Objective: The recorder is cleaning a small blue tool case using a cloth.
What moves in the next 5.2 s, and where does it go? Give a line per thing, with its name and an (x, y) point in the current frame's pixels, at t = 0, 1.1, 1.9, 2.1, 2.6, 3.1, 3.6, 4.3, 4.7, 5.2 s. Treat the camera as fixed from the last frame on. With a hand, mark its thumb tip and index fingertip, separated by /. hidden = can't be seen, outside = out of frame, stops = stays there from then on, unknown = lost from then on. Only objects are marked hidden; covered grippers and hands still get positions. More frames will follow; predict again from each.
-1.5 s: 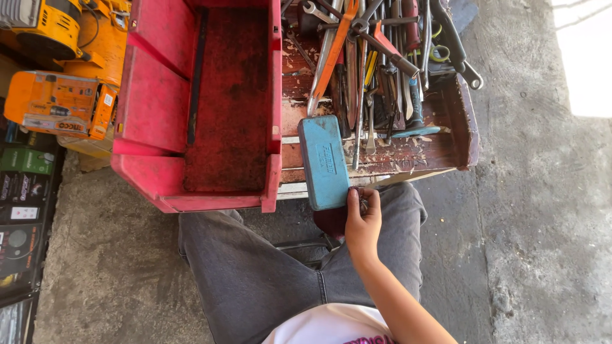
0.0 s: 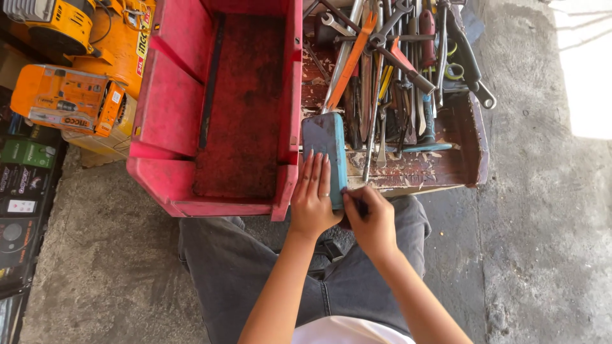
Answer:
maroon cloth: (356, 210) (356, 190) (356, 182) (359, 180) (358, 184) (358, 187) (362, 180) (358, 173) stops
left hand: (340, 190)/(330, 159) (340, 194)/(336, 163) (335, 190)/(338, 164) (331, 187)/(340, 161) (333, 187)/(341, 163) (330, 186)/(340, 161) stops
right hand: (345, 197)/(348, 198) (343, 180)/(349, 181) (344, 171)/(349, 172) (348, 168)/(351, 170) (348, 174)/(351, 177) (347, 167)/(349, 172) (373, 146)/(372, 143) (346, 166)/(354, 166) stops

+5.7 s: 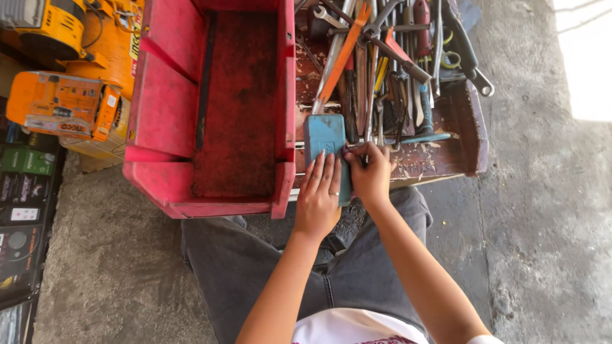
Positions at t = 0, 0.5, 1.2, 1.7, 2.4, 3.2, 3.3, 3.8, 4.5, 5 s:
maroon cloth: (360, 164) (356, 171) (354, 173) (350, 176) (352, 171) (349, 178) (349, 177) (349, 175) (349, 179) (348, 182)
right hand: (346, 155)/(354, 156) (340, 161)/(352, 167) (351, 152)/(352, 163) (350, 164)/(356, 169) (342, 163)/(349, 159) (335, 170)/(340, 170) (342, 163)/(346, 163) (342, 160)/(345, 162) (341, 166)/(343, 168) (340, 173)/(341, 173)

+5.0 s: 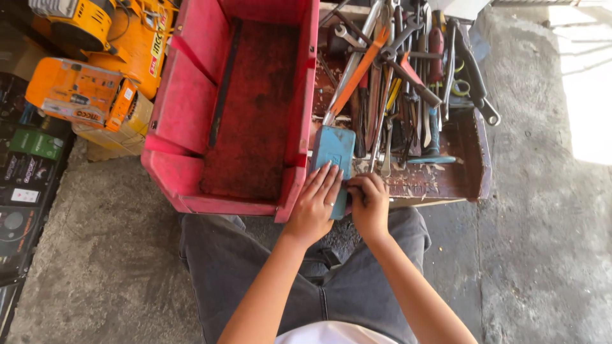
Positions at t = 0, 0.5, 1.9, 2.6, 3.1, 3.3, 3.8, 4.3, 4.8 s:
maroon cloth: (355, 196) (356, 200) (397, 174) (393, 160) stops
left hand: (327, 205)/(343, 172) (348, 225)/(332, 170) (348, 204)/(309, 160) (336, 207)/(311, 163) stops
right hand: (347, 186)/(349, 186) (359, 190)/(363, 188) (455, 125)/(455, 121) (464, 178)/(482, 155) (436, 187)/(436, 167) (437, 178)/(472, 164) (430, 195)/(452, 180) (363, 211)/(402, 174) (394, 206)/(400, 203)

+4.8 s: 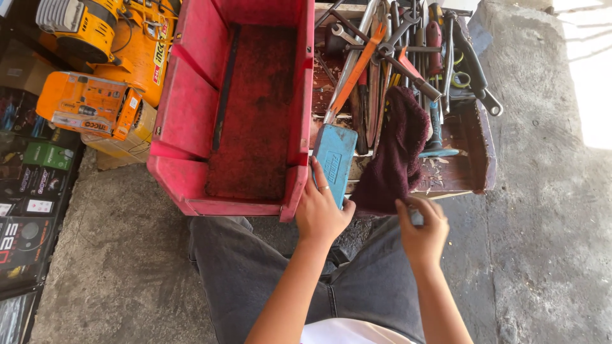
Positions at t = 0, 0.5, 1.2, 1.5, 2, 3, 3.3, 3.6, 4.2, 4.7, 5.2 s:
right hand: (398, 203)/(404, 200) (357, 176)/(356, 171) (353, 179)/(353, 176) (353, 180)/(352, 178) (355, 180)/(353, 178) (354, 184)/(353, 178) (358, 173)/(355, 170) (354, 174)/(352, 170) (351, 179)/(350, 174) (350, 178)/(348, 173) (353, 166)/(352, 162)

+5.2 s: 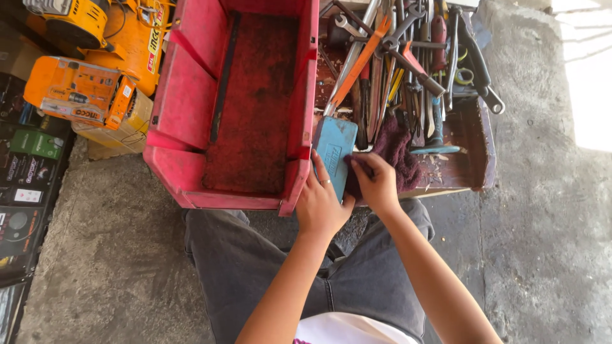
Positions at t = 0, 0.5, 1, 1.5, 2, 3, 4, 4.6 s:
right hand: (353, 161)/(352, 157) (352, 172)/(353, 166) (342, 179)/(343, 171) (347, 160)/(354, 155) (349, 164)/(347, 149) (348, 166)/(348, 167) (349, 177)/(352, 172) (354, 167)/(357, 167)

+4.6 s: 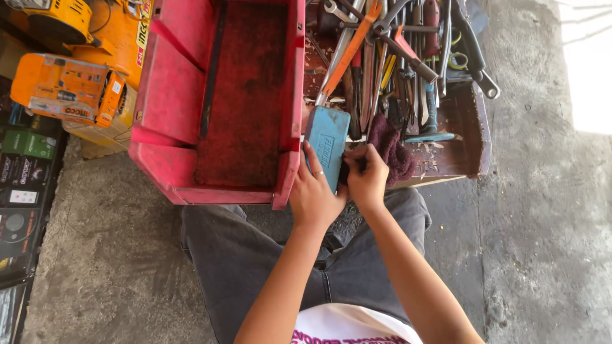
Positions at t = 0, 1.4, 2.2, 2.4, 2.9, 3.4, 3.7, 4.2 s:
maroon cloth: (385, 153) (386, 151) (387, 156) (389, 154) (387, 154) (385, 159) (388, 163) (365, 177)
left hand: (339, 184)/(307, 146) (339, 181)/(306, 144) (338, 187)/(307, 146) (336, 185)/(306, 146) (339, 186)/(306, 148) (335, 184)/(304, 149) (336, 192)/(306, 151) (338, 241)/(332, 201)
right hand: (347, 157)/(351, 156) (344, 162)/(349, 157) (342, 156)/(347, 151) (342, 141)/(348, 135) (337, 162)/(339, 162) (335, 172)/(335, 167) (340, 149)/(341, 146) (345, 158)/(367, 136)

